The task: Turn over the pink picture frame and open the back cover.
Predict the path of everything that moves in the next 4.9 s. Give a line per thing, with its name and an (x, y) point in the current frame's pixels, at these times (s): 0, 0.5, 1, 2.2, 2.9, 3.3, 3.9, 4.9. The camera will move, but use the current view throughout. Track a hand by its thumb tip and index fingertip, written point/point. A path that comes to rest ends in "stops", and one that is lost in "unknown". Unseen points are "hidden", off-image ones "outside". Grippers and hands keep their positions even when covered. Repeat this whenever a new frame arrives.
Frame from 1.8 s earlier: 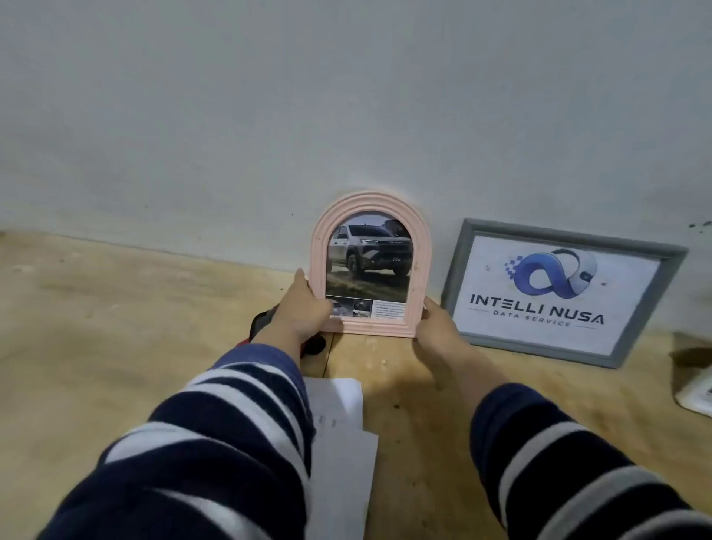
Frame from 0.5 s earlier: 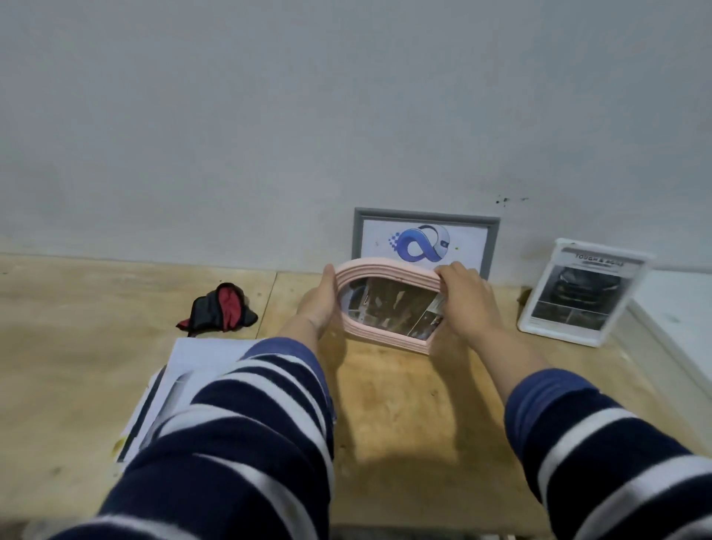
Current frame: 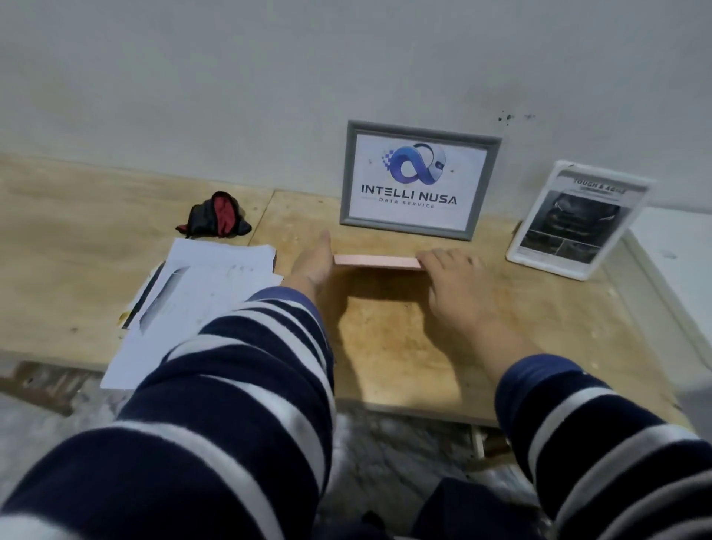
pink arched picture frame: (378, 263) (384, 314) stops
brown arched back cover: hidden (381, 308) (373, 313) (374, 320) (372, 318) (374, 319) (372, 318) (396, 301)
left hand: (324, 228)/(326, 254) (342, 292)/(321, 298) (337, 319)/(313, 307) (349, 303)/(313, 306) (354, 309)/(320, 309) (345, 305)/(310, 313) (325, 317)/(315, 308) (349, 288)/(342, 281)
right hand: (432, 275)/(417, 251) (420, 365)/(403, 349) (434, 340)/(419, 319) (457, 341)/(442, 338) (456, 334)/(443, 326) (453, 334)/(443, 320) (454, 337)/(443, 321) (483, 321)/(469, 307)

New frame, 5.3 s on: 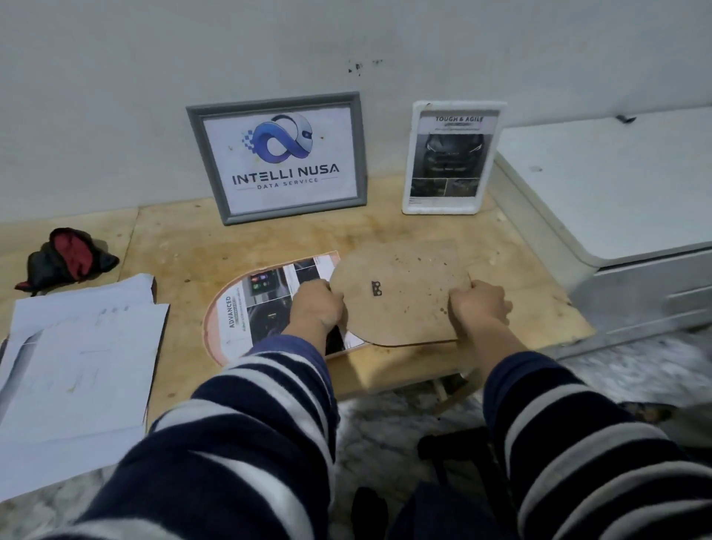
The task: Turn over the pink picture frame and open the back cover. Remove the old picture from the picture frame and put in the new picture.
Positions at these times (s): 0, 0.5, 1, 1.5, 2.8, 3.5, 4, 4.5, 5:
brown arched back cover: (403, 293) (439, 293) (437, 291) (448, 288) stops
car picture with dashboard print on reverse: (278, 306) (278, 306) (278, 306) (302, 310) (266, 274) (40, 343) outside outside outside
left hand: (339, 289)/(335, 296) (395, 297)/(378, 285) (392, 297)/(382, 285) (286, 297)/(271, 281) (214, 314)/(200, 320) outside outside outside outside
right hand: (460, 291)/(466, 294) (479, 292)/(497, 284) (472, 301)/(484, 288) (379, 291)/(374, 274) (325, 272)/(311, 268) (86, 312)/(79, 307) outside outside (62, 342)/(63, 325)

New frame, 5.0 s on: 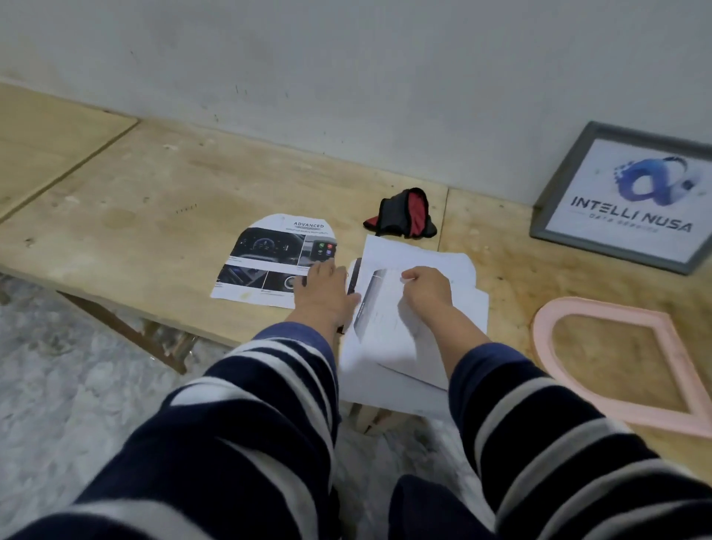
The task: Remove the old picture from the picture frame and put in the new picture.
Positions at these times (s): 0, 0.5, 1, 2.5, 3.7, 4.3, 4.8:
pickup truck picture with white reverse: (421, 328) (428, 330) (442, 285) (623, 361) (609, 354) stops
left hand: (356, 291)/(342, 268) (384, 283)/(370, 254) (388, 255)/(386, 245) (585, 355)/(568, 341) outside outside/(711, 366) outside
right hand: (414, 291)/(405, 274) (449, 325)/(456, 302) (483, 304)/(506, 285) (693, 379)/(692, 351) outside outside outside

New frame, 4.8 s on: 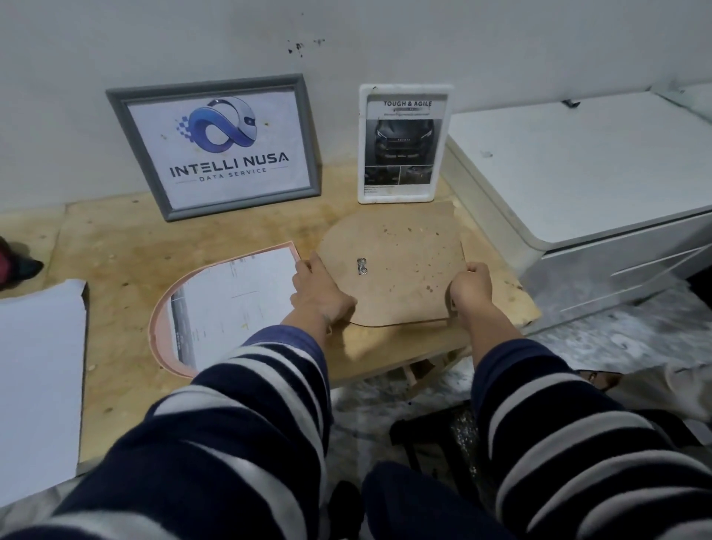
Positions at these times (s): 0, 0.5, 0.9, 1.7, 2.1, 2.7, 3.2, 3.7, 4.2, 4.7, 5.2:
pink arched picture frame: (231, 311) (231, 311) (231, 311) (231, 311) (231, 311) (240, 319) (241, 316) (246, 313) (244, 313) (238, 316) (238, 317)
brown arched back cover: (392, 265) (277, 278) (237, 296) (249, 306) (250, 309) (253, 310) (253, 315) (259, 313) (257, 312) (250, 311) (250, 311)
left hand: (355, 302)/(315, 255) (241, 311)/(179, 278) (192, 338)/(117, 306) (207, 348)/(142, 316) (208, 352)/(158, 324) (209, 324)/(176, 300) (223, 301)/(205, 275) (228, 315)/(207, 279) (219, 326)/(194, 286) (213, 352)/(187, 308) (212, 361)/(195, 311)
right hand: (467, 281)/(462, 266) (347, 276)/(340, 266) (307, 290)/(297, 282) (322, 304)/(309, 287) (321, 316)/(318, 286) (304, 298)/(298, 264) (250, 286)/(255, 256) (256, 313)/(251, 262) (261, 314)/(254, 265) (263, 351)/(257, 286) (262, 360)/(256, 289)

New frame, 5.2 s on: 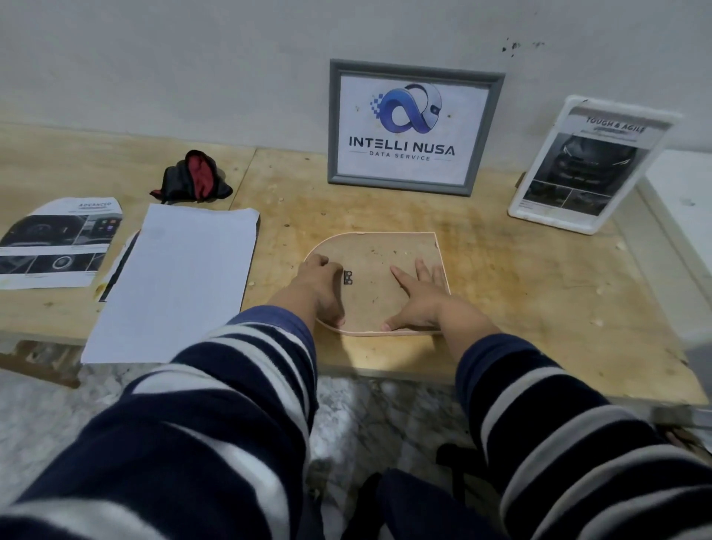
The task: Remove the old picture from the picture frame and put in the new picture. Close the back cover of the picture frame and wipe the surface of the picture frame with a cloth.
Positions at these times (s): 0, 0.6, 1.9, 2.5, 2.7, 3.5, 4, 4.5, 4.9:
pink arched picture frame: (375, 284) (378, 283) (350, 198) (311, 238) (312, 236) (305, 224) stops
pickup truck picture with white reverse: hidden hidden (349, 194) (312, 234) (312, 233) (308, 212) stops
red and black cloth: (194, 179) (194, 179) (194, 179) (194, 179) (194, 179) (194, 179) (194, 179) (178, 185) (228, 159)
left hand: (343, 314)/(338, 266) (321, 281)/(325, 273) (276, 198)/(293, 210) (251, 241)/(263, 244) (258, 243)/(263, 245) (239, 221)/(244, 212) (192, 230)/(188, 218) stops
right hand: (384, 330)/(393, 265) (351, 322)/(352, 327) (415, 143)/(396, 154) (365, 218)/(348, 212) (362, 221)/(349, 216) (336, 221)/(346, 202) (215, 185)/(217, 168) (201, 183)/(188, 173) (240, 152)/(228, 137)

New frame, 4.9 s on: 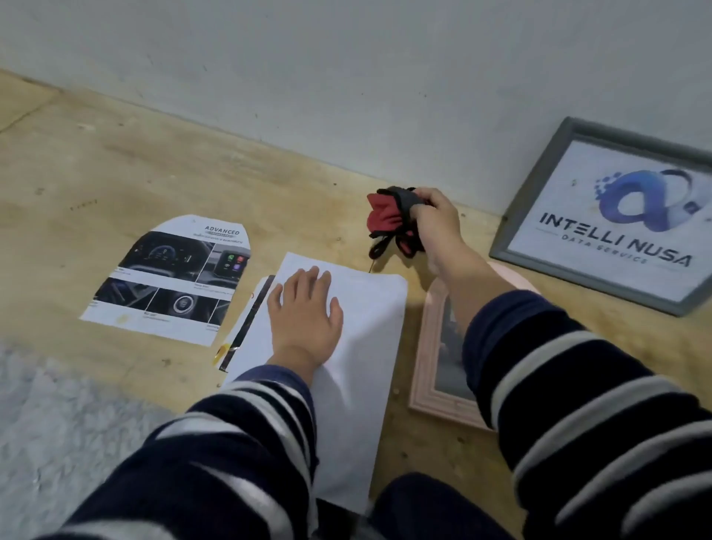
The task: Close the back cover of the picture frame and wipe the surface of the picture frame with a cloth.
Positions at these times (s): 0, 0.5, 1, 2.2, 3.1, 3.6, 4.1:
pink arched picture frame: (473, 351) (495, 363) (488, 353) (493, 360) (494, 355) stops
pickup truck picture with white reverse: (456, 356) (492, 359) (485, 354) (492, 356) (493, 349) (493, 351) (488, 346)
red and black cloth: (395, 220) (485, 296) (450, 291) (488, 333) (468, 377) (491, 310) (492, 369)
left hand: (331, 297)/(324, 273) (463, 403)/(421, 331) (466, 413)/(414, 333) (468, 421)/(423, 339) stops
right hand: (413, 216)/(406, 197) (479, 251)/(471, 274) (453, 284)/(441, 264) (492, 308)/(470, 292) (473, 379)/(445, 363) (493, 290)/(484, 276) (488, 351)/(474, 339)

